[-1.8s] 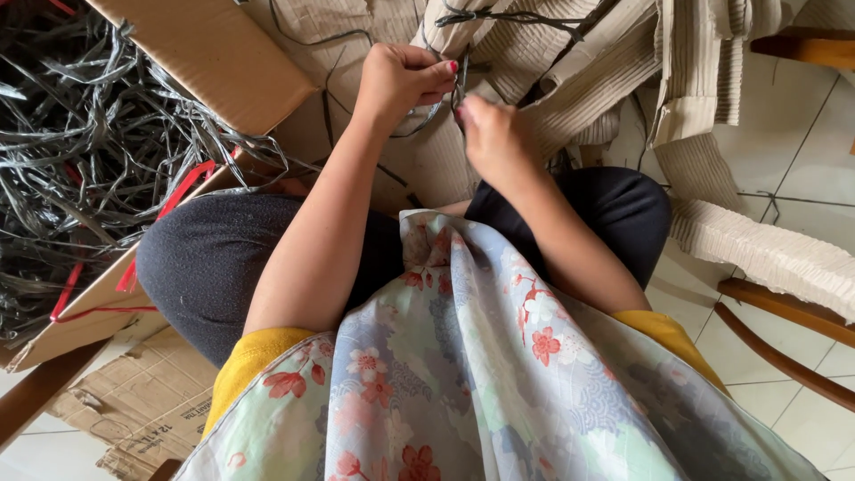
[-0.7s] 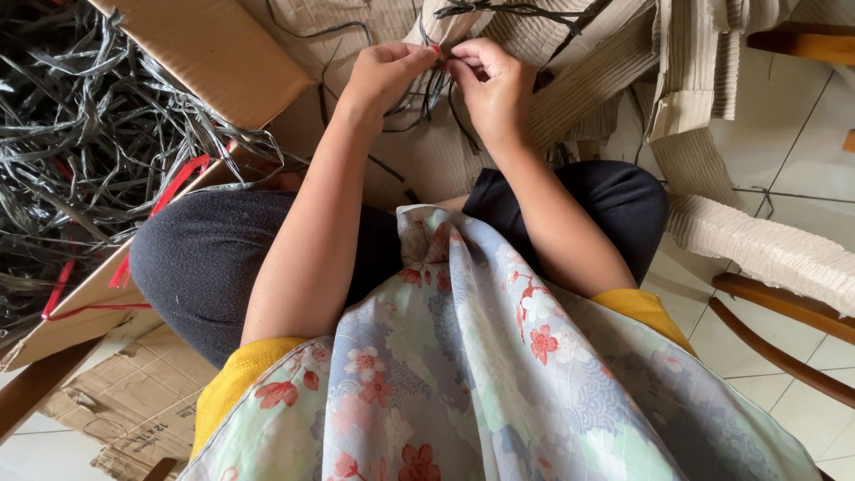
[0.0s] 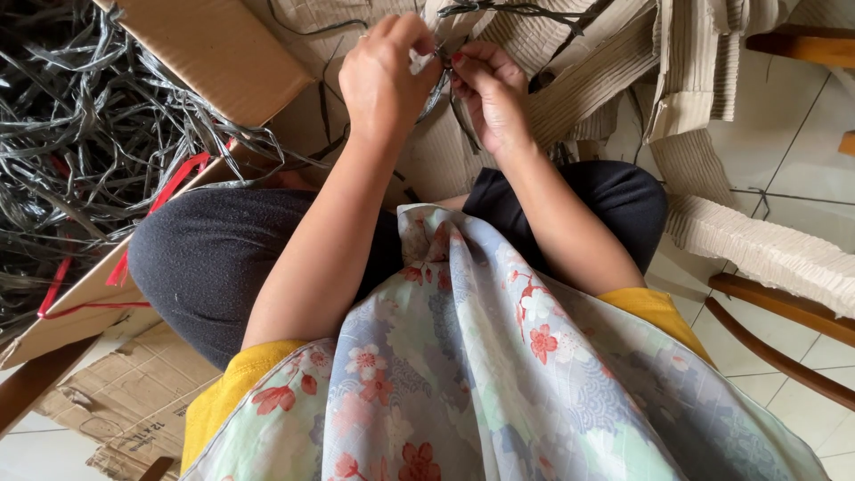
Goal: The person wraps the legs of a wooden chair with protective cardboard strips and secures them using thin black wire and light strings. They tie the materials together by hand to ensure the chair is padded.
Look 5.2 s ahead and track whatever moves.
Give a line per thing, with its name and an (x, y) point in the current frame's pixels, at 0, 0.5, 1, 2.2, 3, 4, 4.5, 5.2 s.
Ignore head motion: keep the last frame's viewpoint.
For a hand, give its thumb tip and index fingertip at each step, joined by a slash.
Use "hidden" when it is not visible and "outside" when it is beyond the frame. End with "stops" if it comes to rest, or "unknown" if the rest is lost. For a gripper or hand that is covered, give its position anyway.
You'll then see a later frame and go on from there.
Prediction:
gray plastic string: (445, 63) (430, 85) (430, 66) (439, 63) (429, 46) (425, 46) (426, 51) (424, 53)
left hand: (434, 62)/(428, 48) (408, 84)/(414, 105) outside/(374, 0) (434, 41)/(427, 49) (426, 54)/(423, 48) (416, 53)/(387, 69) (412, 55)/(425, 48) (403, 51)/(401, 50)
right hand: (455, 65)/(464, 54) (441, 80)/(442, 76) (463, 86)/(448, 106) (443, 93)/(444, 107) (431, 54)/(428, 56) (434, 52)/(448, 47) (438, 53)/(459, 46) (437, 71)/(435, 60)

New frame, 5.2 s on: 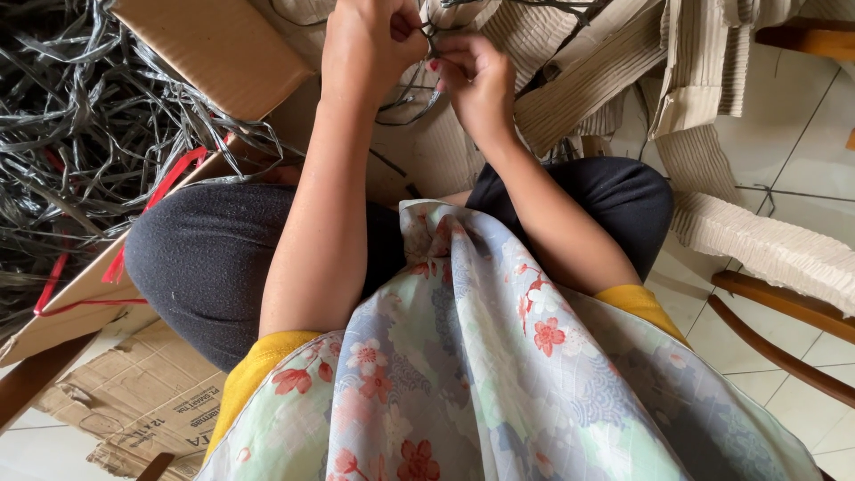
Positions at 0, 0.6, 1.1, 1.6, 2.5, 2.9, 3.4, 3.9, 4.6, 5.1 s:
gray plastic string: (430, 43) (440, 57) (443, 63) (433, 52) (433, 52) (433, 52) (433, 52) (433, 52) hidden hidden
bunch of dark gray strings: (405, 107) (405, 107) (405, 107) (378, 106) (391, 82) (429, 80) (534, 103) (531, 85) outside (515, 18)
left hand: (407, 42)/(405, 40) (412, 18)/(407, 22) (403, 14)/(379, 18) (325, 90)/(346, 87) (359, 117)/(339, 56) (420, 118)/(431, 52) (505, 102)/(510, 118) (520, 138)/(526, 120) (471, 73)/(466, 13) (438, 47)/outside
right hand: (442, 63)/(440, 51) (466, 97)/(450, 111) (456, 112)/(456, 125) (391, 131)/(398, 120) (403, 50)/(409, 51) (456, 45)/(458, 44) (552, 81)/(551, 76) (469, 122)/(470, 99) (525, 13)/(525, 23) outside

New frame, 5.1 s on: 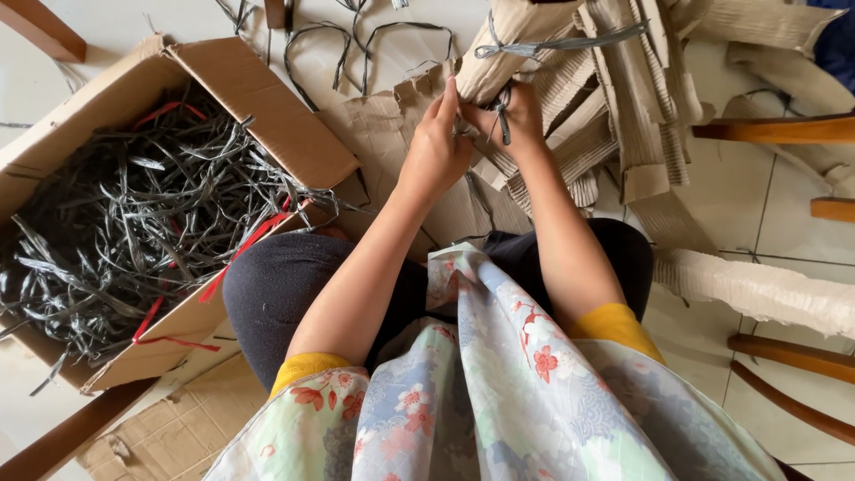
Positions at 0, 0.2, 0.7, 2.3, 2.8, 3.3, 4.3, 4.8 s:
wooden chair with cardboard padding: (510, 33) (510, 33) (510, 33) (408, 37) (462, 39) (441, 82) (458, 114) (488, 100)
bunch of dark gray strings: (502, 110) (488, 126) (415, 160) (554, 46) (546, 62) (552, 122) (533, 207) (537, 199)
left hand: (455, 138)/(449, 77) (465, 133)/(440, 86) (407, 147)/(375, 135) (504, 160)/(502, 133) (500, 149)/(521, 122) (469, 195)/(474, 193) (432, 223)/(432, 207) (441, 208)/(450, 177)
right hand: (457, 99)/(465, 85) (446, 117)/(452, 119) (390, 151)/(401, 174) (538, 26)/(547, 8) (552, 34)/(525, 23) (520, 106)/(538, 94) (489, 193)/(518, 185) (496, 180)/(529, 168)

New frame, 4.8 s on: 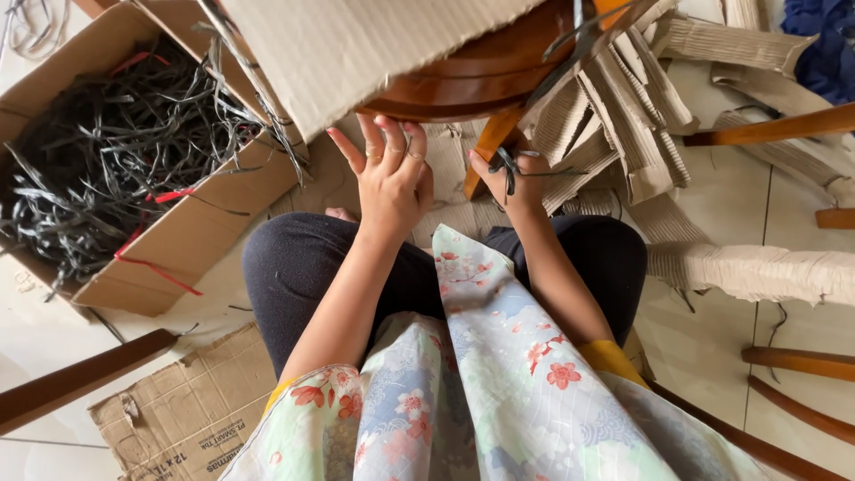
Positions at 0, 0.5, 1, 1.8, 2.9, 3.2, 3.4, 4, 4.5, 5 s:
wooden chair with cardboard padding: (448, 56) (429, 49) (409, 67) stops
bunch of dark gray strings: (508, 166) (511, 133) (644, 151) (624, 120) (576, 109) (585, 97) (626, 91) (541, 114) (526, 101) (520, 124)
gray plastic string: hidden hidden hidden hidden hidden hidden hidden hidden (473, 167) (603, 223)
corrugated cardboard strip: hidden hidden (560, 146) (546, 142) (528, 102) stops
left hand: (412, 162)/(415, 124) (404, 148)/(409, 94) (495, 205)/(506, 178) (505, 178)/(528, 149) (508, 113)/(496, 93) (504, 113)/(482, 82) (509, 128)/(498, 118) (488, 122)/(488, 129) (485, 132)/(491, 146) (496, 125)/(480, 128)
right hand: (471, 152)/(500, 139) (471, 127)/(499, 129) (587, 146)/(582, 154) (557, 149)/(556, 142) (522, 125)/(526, 136) (534, 119)/(540, 119) (586, 129)/(582, 128) (489, 165)/(486, 161) (491, 175)/(486, 165) (594, 180)/(600, 191)

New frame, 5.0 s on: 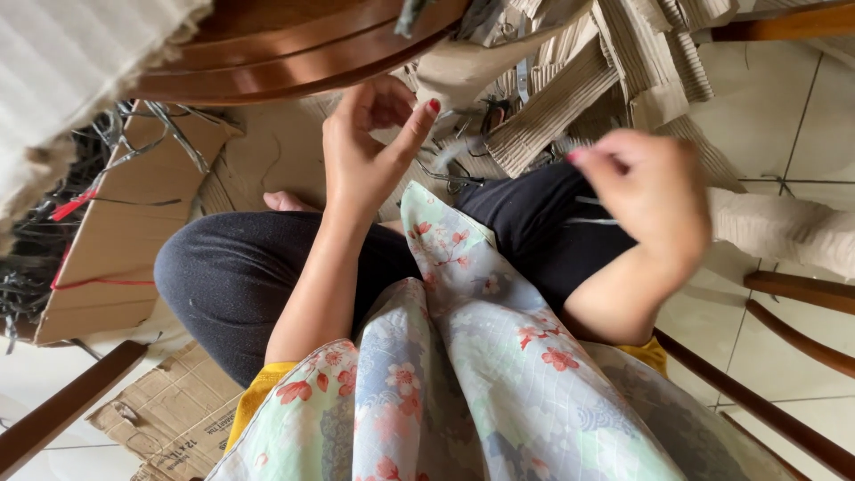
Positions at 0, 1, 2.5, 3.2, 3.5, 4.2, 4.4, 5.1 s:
gray plastic string: (588, 207) (500, 66) (410, 172) (478, 82) (498, 83) (502, 80) (492, 83) (477, 111)
corrugated cardboard strip: (470, 64) (466, 54) (465, 62) (444, 60) stops
left hand: (433, 104)/(412, 107) (418, 71)/(405, 45) (428, 100)/(434, 118) (481, 98)/(480, 87) (486, 85)/(492, 70) (484, 96)/(488, 68) (481, 101)/(483, 83) (483, 134)/(481, 74)
right hand: (577, 150)/(585, 163) (428, 64)/(474, 19) (433, 55)/(478, 59) (519, 110)/(519, 96) (471, 148)/(468, 131) (516, 88)/(534, 59) (501, 68)/(505, 60) (485, 89)/(492, 80)

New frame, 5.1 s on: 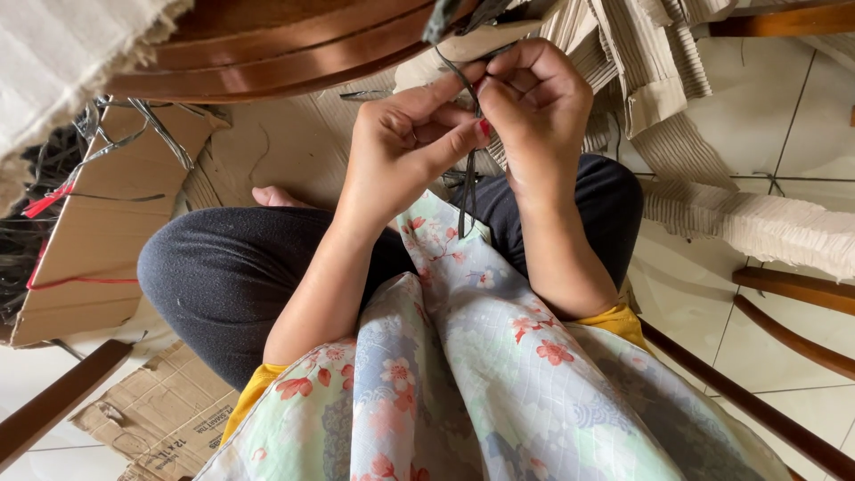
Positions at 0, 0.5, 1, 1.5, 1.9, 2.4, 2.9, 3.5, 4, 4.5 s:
gray plastic string: (477, 107) (478, 113) (474, 87) (467, 64) (473, 53) (459, 59) (449, 54) (468, 60) (472, 85) (471, 73)
left hand: (483, 131)/(482, 68) (479, 163)/(501, 109) (446, 104)/(470, 113) (423, 102)/(443, 124) (416, 61)/(432, 49) (424, 54)/(426, 40) (396, 61)/(417, 53) (449, 60)/(450, 49) (463, 71)/(457, 54) (459, 77)/(460, 62)
right hand: (485, 84)/(493, 75) (480, 91)/(513, 57) (509, 76)/(513, 74) outside/(533, 14) (525, 73)/(516, 82) (498, 101)/(498, 120) (493, 55)/(504, 67) (490, 58)/(503, 73) (443, 144)/(461, 153) (488, 83)/(507, 53)

